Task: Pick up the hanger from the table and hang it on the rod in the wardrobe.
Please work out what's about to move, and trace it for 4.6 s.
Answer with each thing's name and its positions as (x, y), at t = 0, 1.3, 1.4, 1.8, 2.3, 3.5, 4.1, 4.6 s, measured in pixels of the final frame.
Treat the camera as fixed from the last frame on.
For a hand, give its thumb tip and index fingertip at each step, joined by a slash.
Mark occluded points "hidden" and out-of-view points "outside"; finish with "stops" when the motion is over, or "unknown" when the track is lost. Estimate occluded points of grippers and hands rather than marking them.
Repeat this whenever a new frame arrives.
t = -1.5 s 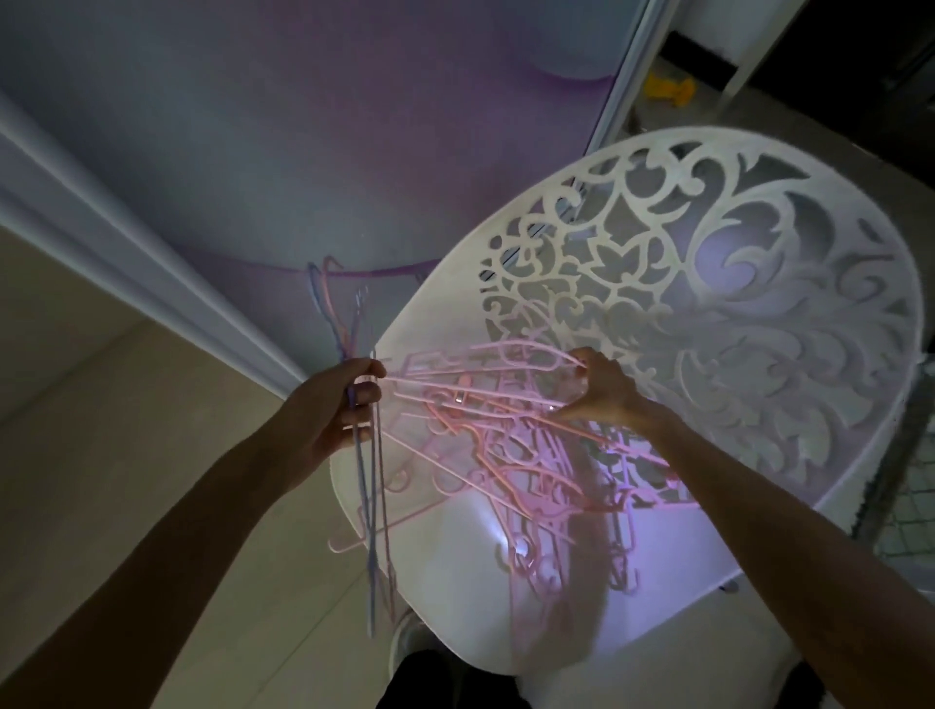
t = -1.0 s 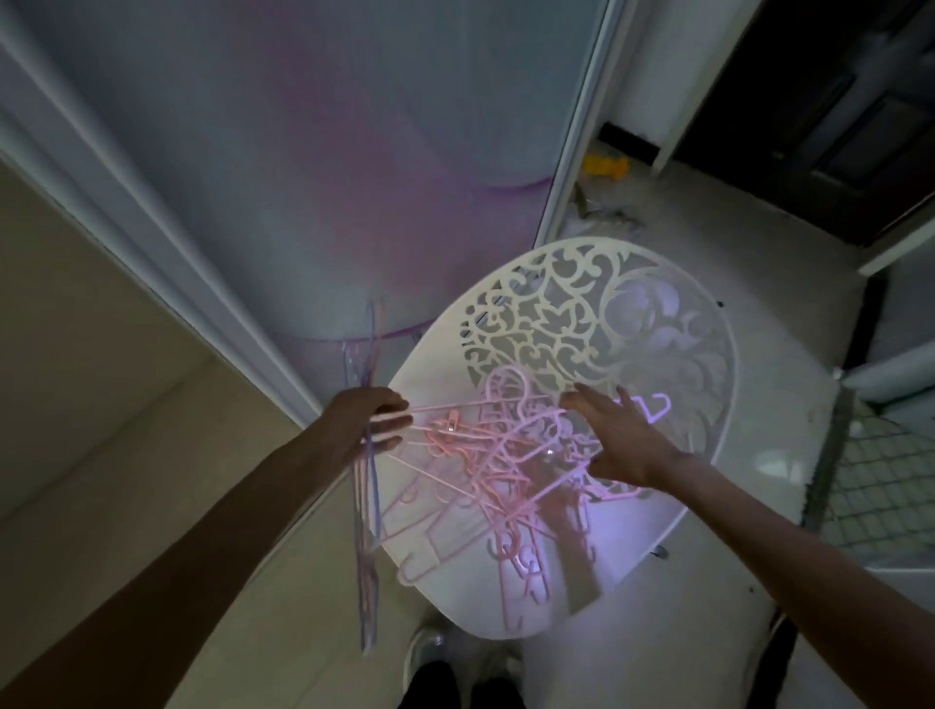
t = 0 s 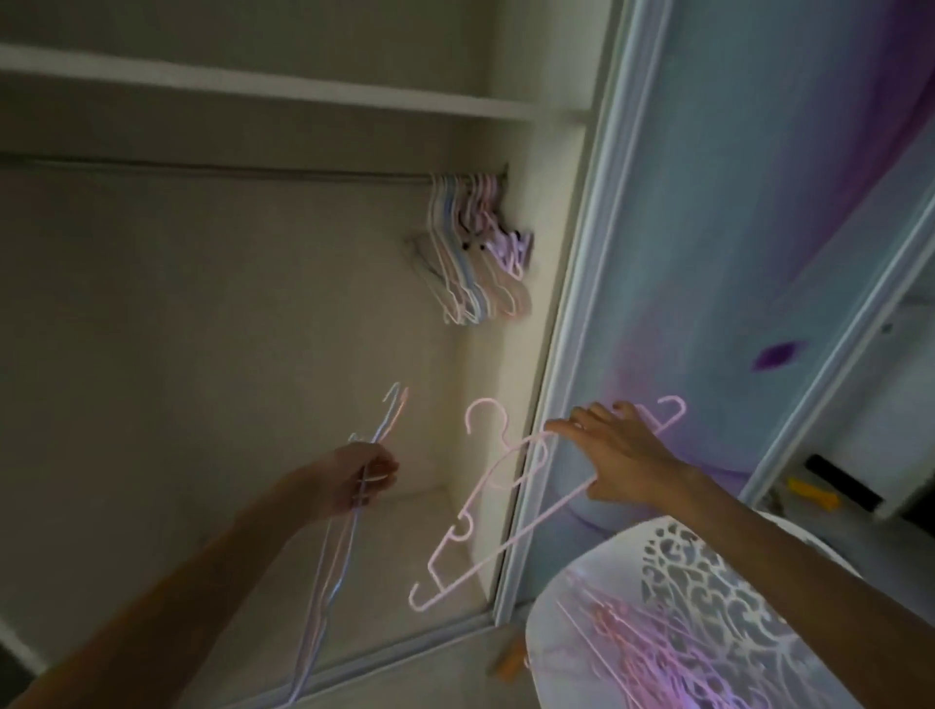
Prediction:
blue wire hanger: (339, 541) (298, 317) (300, 314) (309, 302) (314, 297) (363, 313) (372, 318) (331, 340)
peach wire hanger: (336, 534) (294, 304) (293, 303) (303, 293) (309, 290) (355, 302) (371, 307) (374, 324)
light pink plastic hanger: (526, 490) (416, 254) (411, 252) (383, 245) (419, 244) (422, 236) stops
left hand: (393, 461)/(392, 463) (329, 266)/(322, 263) (329, 265)/(322, 262) (329, 257)/(325, 255) (332, 253)/(328, 250) (362, 259)/(375, 263) (363, 278)/(374, 287) (343, 286)/(352, 292)
right hand: (589, 490)/(543, 424) (429, 273)/(428, 241) (422, 275)/(423, 241) (391, 200)/(401, 180) (410, 199)/(405, 171) (352, 275)/(350, 284) (363, 291)/(362, 296) (379, 300)/(371, 299)

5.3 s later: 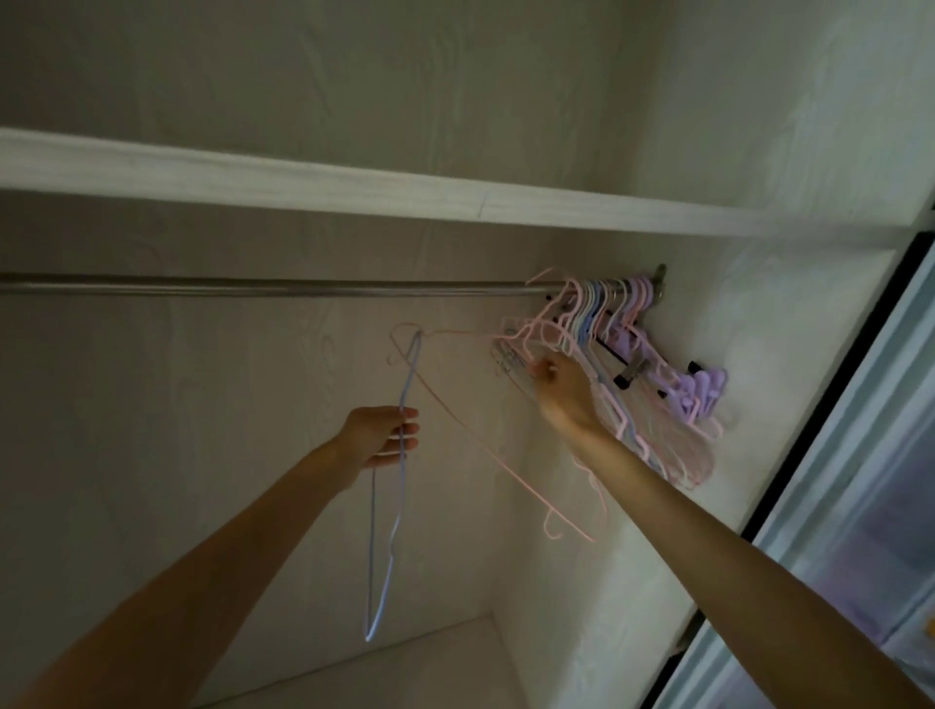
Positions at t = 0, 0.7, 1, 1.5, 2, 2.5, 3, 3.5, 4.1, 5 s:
blue wire hanger: (390, 490) (405, 460) (410, 464) (493, 464) (570, 404) (505, 401) (534, 392) (569, 401) (569, 401) hidden
peach wire hanger: (519, 417) (485, 364) (501, 366) (564, 384) (564, 384) (564, 384) (564, 384) (564, 384) hidden hidden
left hand: (406, 415)/(419, 415) (423, 378)/(436, 385) (432, 383)/(442, 393) (487, 387)/(487, 396) (450, 306)/(448, 267) (416, 321)/(424, 266) (409, 334)/(418, 270) (420, 344)/(421, 267) (684, 668)/(689, 629) outside
right hand: (541, 364)/(530, 375) (504, 310)/(508, 274) (564, 319)/(550, 281) (525, 364)/(519, 391) (557, 365)/(540, 385) (511, 339)/(526, 316) (565, 324)/(554, 289) (591, 357)/(577, 324) outside outside

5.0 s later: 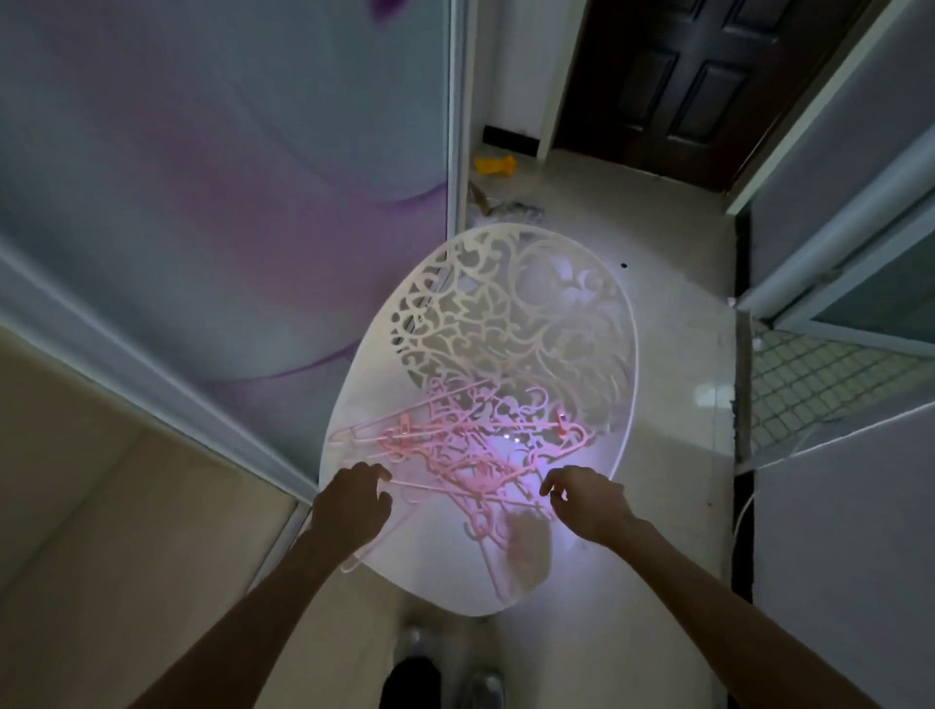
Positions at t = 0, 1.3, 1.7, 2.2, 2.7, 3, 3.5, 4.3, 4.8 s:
coral hanger with clips: (475, 437) (512, 451) (512, 515) outside outside hidden hidden hidden hidden
light pink plastic hanger: (424, 415) (374, 416) (297, 486) outside hidden hidden hidden hidden hidden
left hand: (387, 485)/(391, 471) (341, 455)/(332, 436) (268, 590)/(272, 579) outside unknown
right hand: (555, 489)/(539, 489) (525, 487)/(512, 414) (547, 598)/(550, 517) outside unknown

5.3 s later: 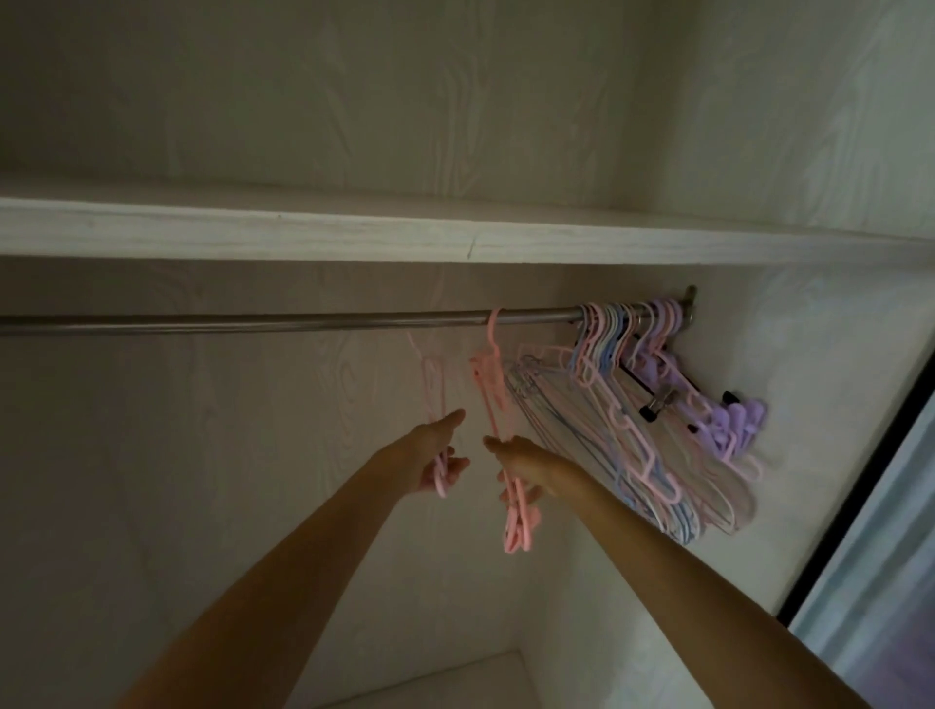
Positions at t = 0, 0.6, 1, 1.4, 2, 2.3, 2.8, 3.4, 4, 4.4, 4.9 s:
coral hanger with clips: (505, 446) (479, 436) (489, 439) (572, 433) stops
light pink plastic hanger: (438, 424) (451, 406) (435, 411) (436, 419) (440, 471) (495, 526) (563, 424) (546, 414) (587, 415) (591, 416) (594, 420)
left hand: (468, 414)/(457, 450) (479, 426)/(464, 441) (459, 434)/(449, 444) (455, 447)/(442, 460) (449, 515)/(444, 510) (516, 572)/(460, 549) (416, 343)/(434, 279) (440, 370)/(439, 297) (435, 376)/(439, 299) (442, 388)/(438, 303) (641, 628)/(638, 580)
right hand: (482, 433)/(499, 457) (513, 331)/(512, 356) (489, 351)/(498, 293) (543, 356)/(551, 292) (484, 405)/(490, 441) (487, 468)/(472, 497) (550, 375)/(540, 381) (524, 364)/(545, 353) (568, 350)/(576, 310) (576, 364)/(580, 322) outside

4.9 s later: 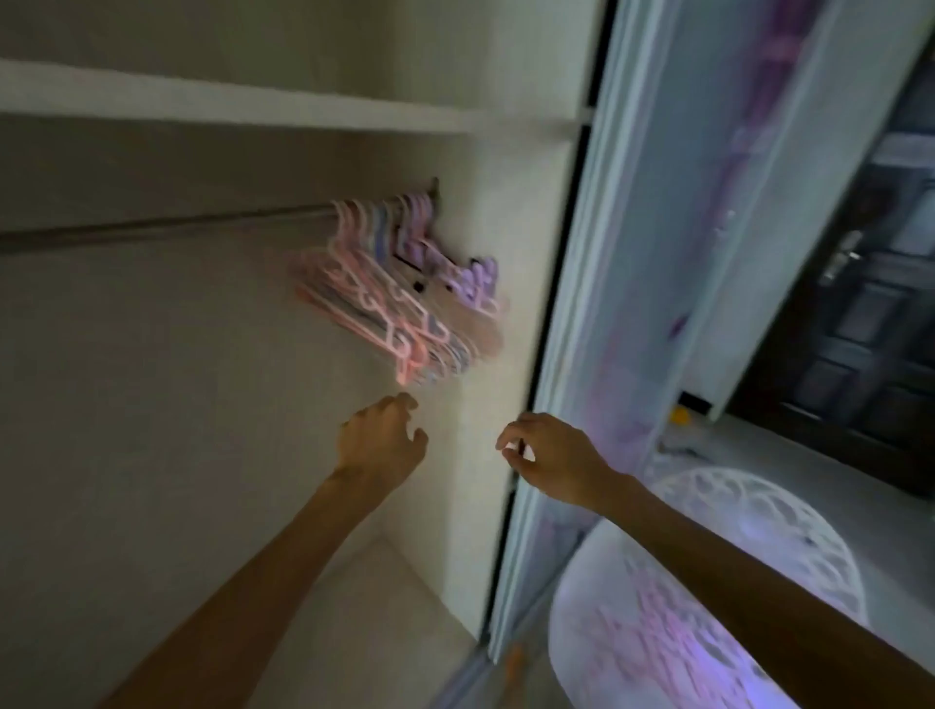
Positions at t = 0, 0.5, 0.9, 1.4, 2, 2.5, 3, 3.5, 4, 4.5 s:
pink plastic hanger: hidden (600, 667) (600, 667) (600, 667) (605, 658) (605, 644) (616, 645) (612, 643) (612, 629) (622, 604)
pink plastic hanger: hidden hidden (723, 658) (723, 658) (726, 655) (759, 655) (735, 625) (735, 625) (735, 625) (752, 622)
pink plastic hanger: hidden (646, 660) (646, 660) (646, 660) (675, 636) (675, 661) (674, 690) (666, 706) (669, 706) (675, 693)
pink plastic hanger: hidden (683, 705) (683, 705) (683, 705) (683, 705) (683, 705) (673, 692) (699, 703) (705, 695) (748, 696)
left hand: (421, 421)/(417, 395) (670, 610)/(665, 598) (670, 674)/(667, 673) (633, 681)/(589, 641) (619, 684)/(599, 662) (615, 656)/(603, 635) (630, 633)/(618, 642) (617, 616)/(605, 625) (614, 598)/(597, 612) (633, 563)/(615, 567)
right hand: (505, 447)/(497, 448) outside outside (692, 691)/(703, 652) (725, 672)/(714, 646) (769, 664)/(747, 652) (680, 644)/(709, 640) (696, 668)/(704, 682) (688, 645)/(696, 653) (719, 650)/(728, 651)

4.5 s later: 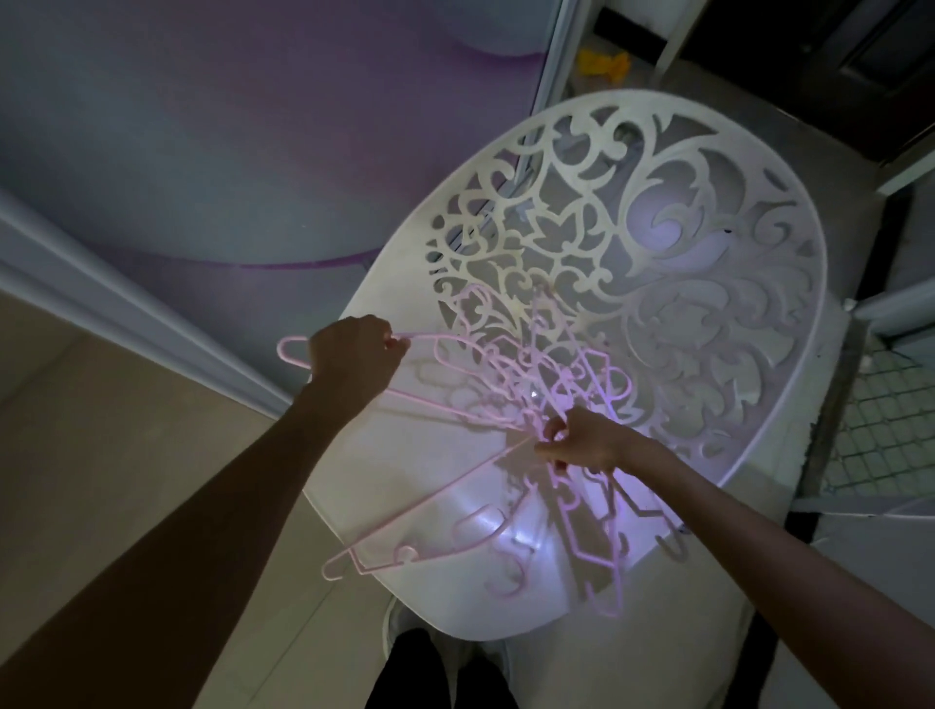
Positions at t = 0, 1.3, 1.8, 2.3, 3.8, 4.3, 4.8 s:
pink plastic hanger: (424, 373) (391, 377) (404, 375) (355, 374) (373, 393) (393, 403) (395, 400)
pink plastic hanger: (592, 417) (564, 431) (578, 421) (558, 403) (575, 414) (597, 404) (610, 449)
pink plastic hanger: (446, 519) (494, 568) (529, 562) (428, 530) (326, 678) stops
pink plastic hanger: (573, 482) (531, 455) (559, 469) (496, 447) (487, 469) stops
left hand: (405, 327)/(380, 335) (344, 370)/(328, 382) (361, 364)/(342, 376) (301, 352)/(287, 372) (329, 389)/(334, 412) (362, 405)/(367, 428) (348, 398)/(361, 422)
right hand: (534, 446)/(548, 448) (531, 451)/(551, 432) (551, 435)/(547, 427) (512, 400)/(530, 397) (563, 408)/(539, 410) (581, 384)/(570, 395) (585, 414)/(563, 433)

